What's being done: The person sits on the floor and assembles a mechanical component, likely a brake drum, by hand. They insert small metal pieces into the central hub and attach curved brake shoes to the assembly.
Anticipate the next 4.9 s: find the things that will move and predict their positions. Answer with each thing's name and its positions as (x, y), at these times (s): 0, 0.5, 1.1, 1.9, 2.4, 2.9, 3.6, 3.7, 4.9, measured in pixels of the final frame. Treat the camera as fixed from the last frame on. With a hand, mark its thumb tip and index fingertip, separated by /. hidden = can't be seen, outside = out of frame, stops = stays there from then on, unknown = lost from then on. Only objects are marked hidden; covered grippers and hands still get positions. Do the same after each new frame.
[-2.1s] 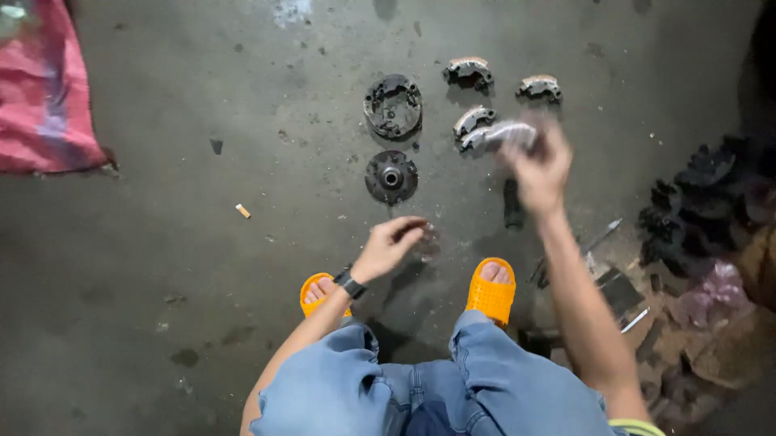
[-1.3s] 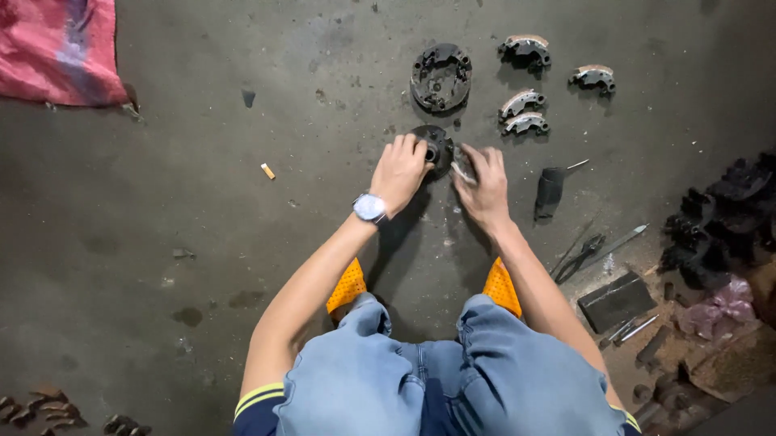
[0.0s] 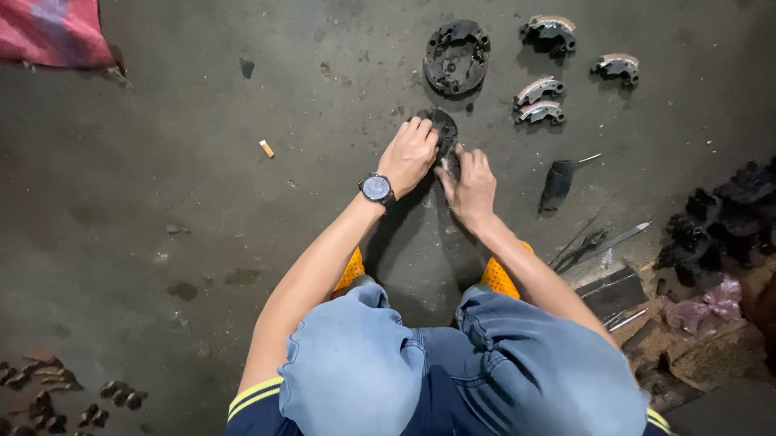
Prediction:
round dark metal hub plate: (436, 133) (435, 136) (427, 135) (424, 131) (425, 129) (426, 130) (427, 130) (428, 130) (423, 156)
curved brake shoe: (549, 28) (549, 28) (555, 29) (464, 172) (444, 161) (451, 165) (451, 165) (451, 166) (379, 143)
curved brake shoe: (549, 41) (549, 41) (549, 41) (549, 41) (549, 41) (549, 41) (527, 175) (521, 172) (480, 174)
left hand: (435, 149)/(432, 134) (435, 151)/(432, 135) (423, 152)/(435, 125) (428, 153)/(431, 126) (431, 144)/(419, 130) (428, 138)/(421, 128) (428, 143)/(422, 127) (428, 144)/(421, 129) (420, 167)/(427, 157)
right hand: (438, 172)/(456, 151) (462, 183)/(469, 163) (545, 47)/(551, 18) (452, 178)/(460, 151) (433, 167)/(448, 142) (533, 52)/(558, 18) (546, 159)/(537, 166) (520, 169)/(518, 160) (468, 183)/(484, 150)

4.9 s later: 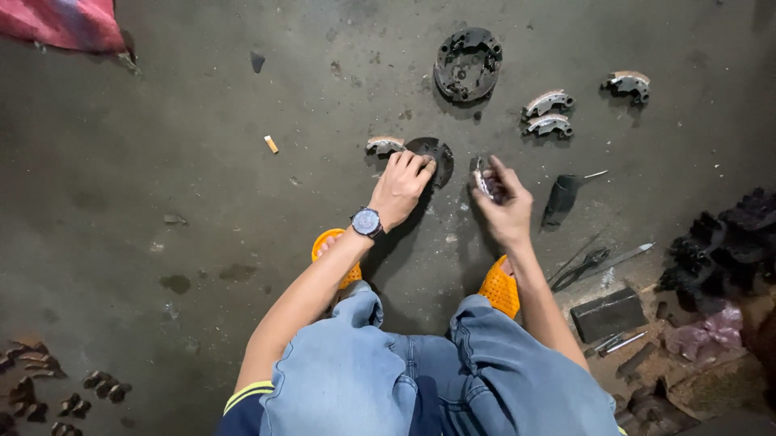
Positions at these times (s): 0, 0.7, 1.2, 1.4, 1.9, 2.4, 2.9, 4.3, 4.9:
round dark metal hub plate: (429, 161) (422, 160) (427, 173) (430, 174) (435, 159) (433, 158) (438, 158) (370, 158) (443, 167)
curved brake shoe: (386, 145) (384, 146) (382, 152) (379, 152) (398, 147) (416, 142) (422, 139) hidden hidden
curved brake shoe: (486, 183) (449, 169) (427, 152) (435, 151) (457, 153) (456, 151) (462, 150) (384, 125) (435, 142)
left hand: (426, 172)/(434, 163) (424, 172)/(432, 165) (421, 176)/(431, 170) (424, 178)/(435, 147) (438, 174)/(423, 130) (410, 206)/(410, 182) (430, 192)/(411, 137) (382, 176)/(370, 105) (423, 196)/(461, 155)
right hand: (474, 191)/(491, 159) (452, 187)/(452, 153) (547, 134)/(560, 110) (511, 157)/(515, 141) (496, 181)/(512, 149) (469, 185)/(474, 143) (482, 186)/(489, 146) (467, 227)/(469, 212) (498, 115)/(501, 110)

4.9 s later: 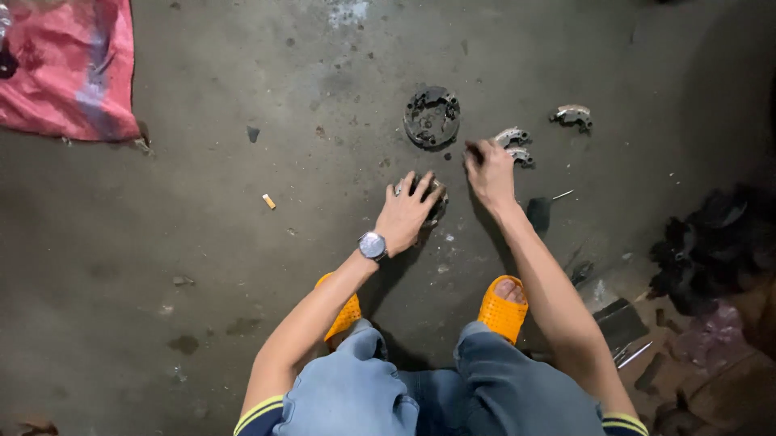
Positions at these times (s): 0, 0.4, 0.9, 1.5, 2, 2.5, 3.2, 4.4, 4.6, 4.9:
curved brake shoe: (413, 181) (438, 186) (438, 186) (438, 186) (438, 186) hidden hidden (435, 186) (441, 188) (441, 188)
dark ring of assembled brake shoes: (432, 116) (432, 116) (434, 117) (505, 65) (507, 73) stops
left hand: (410, 231)/(439, 190) (398, 176)/(391, 175) (405, 96)/(404, 95) (416, 124)/(409, 121) (408, 170)/(408, 172) (401, 218)/(402, 215) (400, 219)/(400, 220) (382, 185)/(377, 179) (401, 140)/(400, 134) (419, 125)/(423, 111)
right hand: (466, 153)/(468, 149) (457, 99)/(464, 90) (416, 159)/(431, 79) (482, 87)/(482, 73) (458, 131)/(460, 128) (418, 184)/(420, 183) (415, 164)/(423, 161) (445, 209)/(448, 205) (446, 210)/(448, 210) (448, 223)/(451, 214)

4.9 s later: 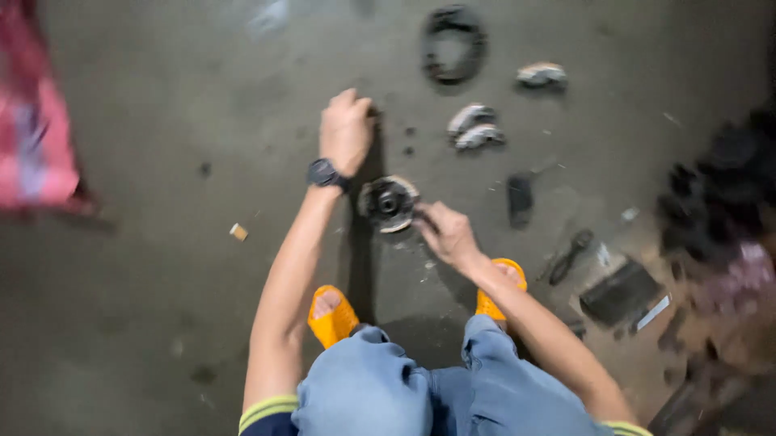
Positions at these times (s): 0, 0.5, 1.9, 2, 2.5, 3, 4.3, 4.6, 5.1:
dark metal pliers: (570, 256) (587, 255) (377, 220) (378, 218) (383, 219) (406, 240) (408, 230) (402, 234) (422, 246)
left hand: (366, 121)/(366, 106) (365, 122)/(365, 115) (354, 214)/(351, 214) (353, 211)/(352, 214) (356, 217)/(356, 219) (364, 283)/(370, 285) (383, 239)/(390, 233) (390, 241)/(390, 237) (361, 200)/(361, 205)
right hand: (414, 222)/(416, 212) (600, 245)/(616, 244) (375, 231)/(387, 241) (377, 230)/(392, 236) (384, 229)/(397, 241) (402, 230)/(402, 246) (395, 239)/(404, 255) (394, 239)/(399, 258) (424, 252)/(422, 264)

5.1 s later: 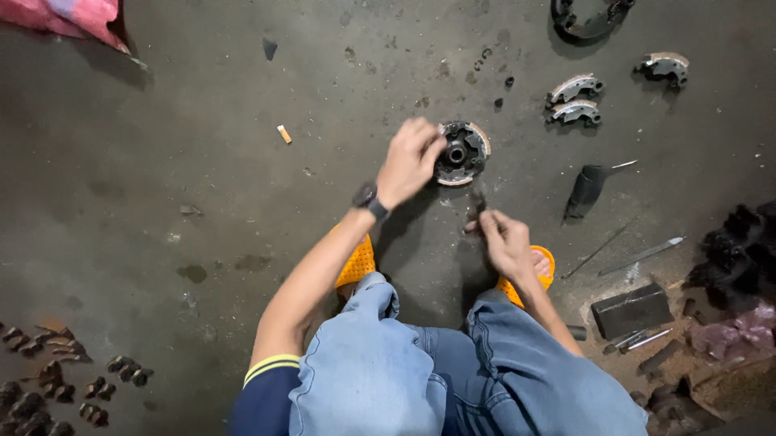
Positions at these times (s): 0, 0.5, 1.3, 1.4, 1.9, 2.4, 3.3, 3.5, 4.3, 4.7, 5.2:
dark metal pliers: (480, 208) (465, 223) (472, 142) (473, 142) (472, 137) (472, 135) (481, 139) (481, 141) (480, 146) (473, 102) (464, 107)
left hand: (444, 137)/(440, 143) (454, 119)/(446, 118) (447, 128)/(452, 117) (447, 127)/(452, 116) (448, 125)/(451, 114) (448, 123)/(451, 113) (448, 124)/(454, 115) (449, 124)/(455, 115) (449, 133)/(454, 122) (460, 183)/(440, 129) (464, 185)/(442, 130)
right hand: (482, 215)/(472, 226) (457, 233)/(461, 237) (465, 129)/(472, 155) (465, 129)/(470, 153) (469, 126)/(471, 146) (469, 124)/(470, 143) (475, 127)/(483, 153) (475, 126)/(484, 155) (476, 128)/(485, 154) (481, 106)/(482, 116) (467, 121)/(476, 132)

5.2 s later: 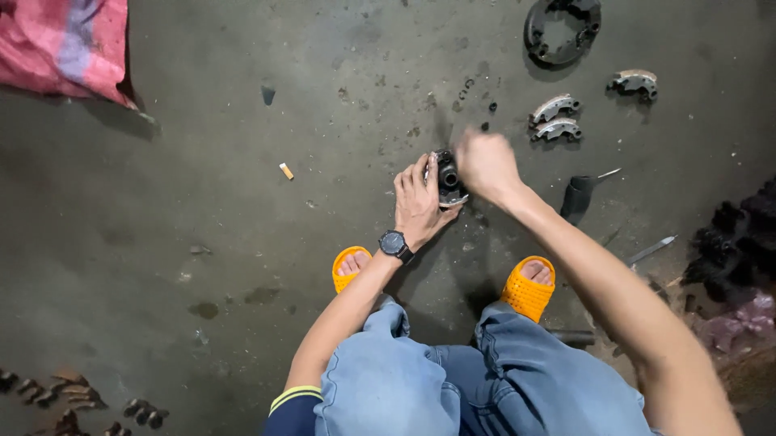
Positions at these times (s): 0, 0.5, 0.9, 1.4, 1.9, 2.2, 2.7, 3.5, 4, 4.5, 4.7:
round dark metal hub plate: (449, 179) (456, 177) (458, 183) (458, 183) (458, 183) (458, 183) (458, 183) (458, 183) (462, 191) stops
curved brake shoe: (453, 201) (476, 164) (477, 169) stops
dark metal pliers: (451, 136) (511, 175) (513, 246) (501, 186) (474, 188) (475, 187) (476, 196) (528, 183) (506, 228) (487, 198) (487, 193)
left hand: (458, 206)/(433, 158) (461, 188)/(437, 149) (456, 105)/(452, 95) (469, 151)/(468, 127) (465, 175)/(468, 166) (467, 177)/(468, 174) (467, 181)/(471, 181) (447, 179)/(445, 180) (462, 159)/(453, 159) (458, 173)/(461, 163) (457, 171)/(461, 160)
right hand: (455, 148)/(465, 157) (498, 184)/(500, 180) (503, 250)/(500, 257) (502, 191)/(495, 212) (474, 197)/(473, 218) (480, 195)/(477, 217) (474, 199)/(468, 222) (518, 188)/(507, 197) (497, 234)/(490, 247) (474, 196)/(477, 210) (478, 181)/(480, 199)

